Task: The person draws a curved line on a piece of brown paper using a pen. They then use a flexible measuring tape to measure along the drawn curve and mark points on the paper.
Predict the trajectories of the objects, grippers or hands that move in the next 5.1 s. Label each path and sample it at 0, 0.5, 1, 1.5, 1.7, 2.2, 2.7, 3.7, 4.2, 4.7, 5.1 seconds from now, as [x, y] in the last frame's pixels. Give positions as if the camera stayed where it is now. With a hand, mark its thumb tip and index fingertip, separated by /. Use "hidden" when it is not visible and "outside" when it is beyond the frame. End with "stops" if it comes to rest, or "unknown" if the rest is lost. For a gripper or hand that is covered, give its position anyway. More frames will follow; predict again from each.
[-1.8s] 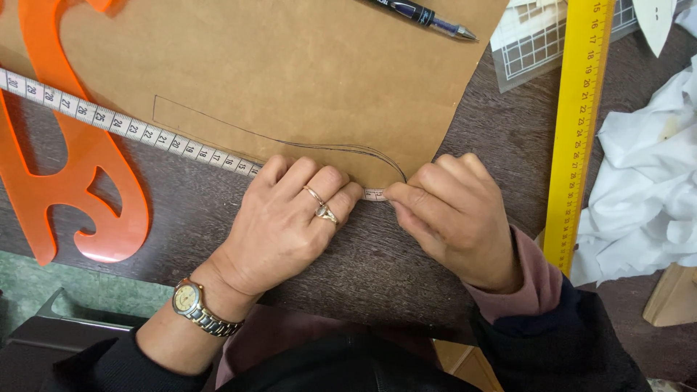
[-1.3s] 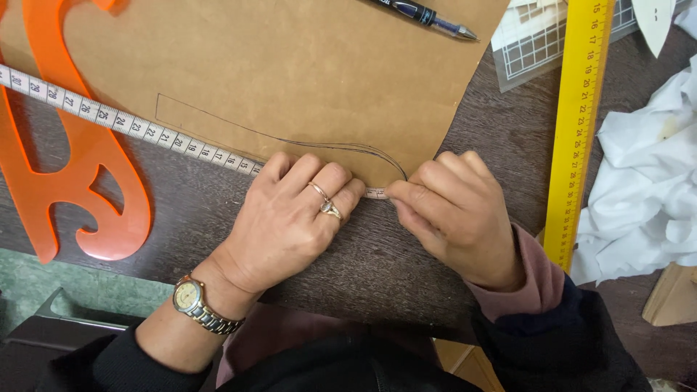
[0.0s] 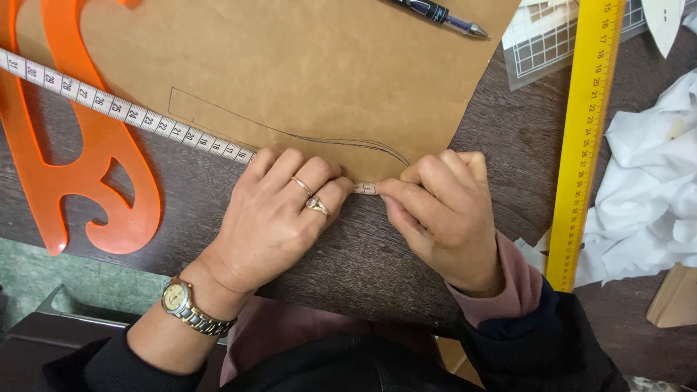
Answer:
left hand: [341, 186]/[349, 178] [344, 184]/[348, 172] [341, 182]/[349, 175] [340, 183]/[349, 172] [341, 184]/[350, 171] [344, 180]/[349, 171] [321, 176]/[328, 169] [314, 171]/[325, 167] stops
right hand: [387, 188]/[381, 189] [385, 186]/[382, 190] [385, 184]/[382, 190] [385, 186]/[381, 187] [385, 187]/[381, 187] [365, 188]/[367, 185] [367, 184]/[363, 186] stops

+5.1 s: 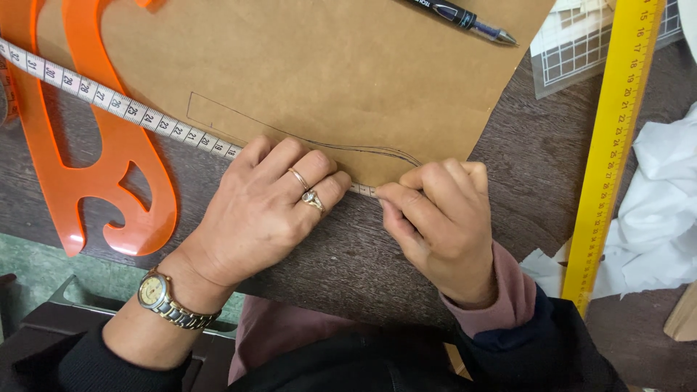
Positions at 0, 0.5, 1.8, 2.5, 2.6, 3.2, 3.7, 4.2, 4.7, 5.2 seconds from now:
white flexible measuring tape: [134, 111] [134, 111] [129, 114] [125, 113] [126, 113] [126, 114] [126, 113] [125, 115] [124, 114] [107, 108]
left hand: [333, 179]/[344, 174] [333, 178]/[344, 173] [337, 177]/[340, 176] [305, 171]/[318, 166] [306, 176]/[319, 167] [307, 172]/[320, 166] [307, 170]/[318, 163] [309, 175]/[317, 169] [311, 170]/[317, 168] [281, 168]/[292, 161]
right hand: [384, 190]/[381, 193] [385, 191]/[381, 192] [362, 188]/[362, 189] [360, 184]/[356, 190] [360, 185]/[356, 189] [361, 185]/[357, 188] [360, 183]/[359, 189] [347, 189]/[353, 181] [335, 177]/[336, 183] [332, 178]/[330, 181]

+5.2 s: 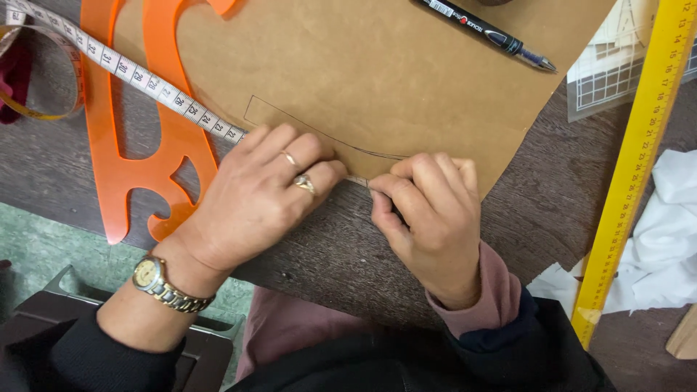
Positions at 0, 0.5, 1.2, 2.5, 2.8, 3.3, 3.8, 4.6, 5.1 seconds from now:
white flexible measuring tape: [182, 105] [180, 104] [181, 104] [180, 102] [180, 103] [178, 104] [165, 97] stops
left hand: [332, 170]/[341, 164] [321, 164]/[337, 161] [322, 162]/[337, 160] [322, 158]/[338, 158] [325, 157]/[338, 158] [328, 160]/[335, 158] [303, 155]/[310, 155] [297, 147]/[310, 146] [292, 145]/[309, 146]
right hand: [378, 183]/[376, 186] [378, 183]/[375, 186] [380, 181]/[377, 186] [381, 181]/[378, 186] [378, 182]/[378, 188] [355, 172]/[351, 178] stops

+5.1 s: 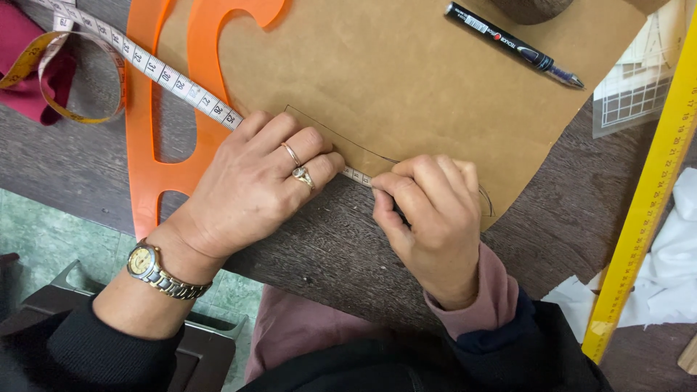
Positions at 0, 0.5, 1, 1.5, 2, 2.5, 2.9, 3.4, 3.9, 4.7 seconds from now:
white flexible measuring tape: [206, 102] [206, 101] [206, 102] [201, 100] [176, 82] [166, 73] stops
left hand: [323, 154]/[339, 155] [325, 158]/[340, 153] [333, 156]/[338, 156] [329, 160]/[330, 157] [304, 145]/[313, 145] [306, 145]/[310, 146] [303, 144]/[308, 149] [308, 145]/[309, 145] [302, 139]/[310, 145] [300, 142]/[308, 144]
right hand: [381, 180]/[378, 186] [381, 182]/[377, 186] [355, 182]/[362, 174] [355, 169]/[350, 173] [357, 166]/[353, 174] [355, 166]/[351, 171] stops

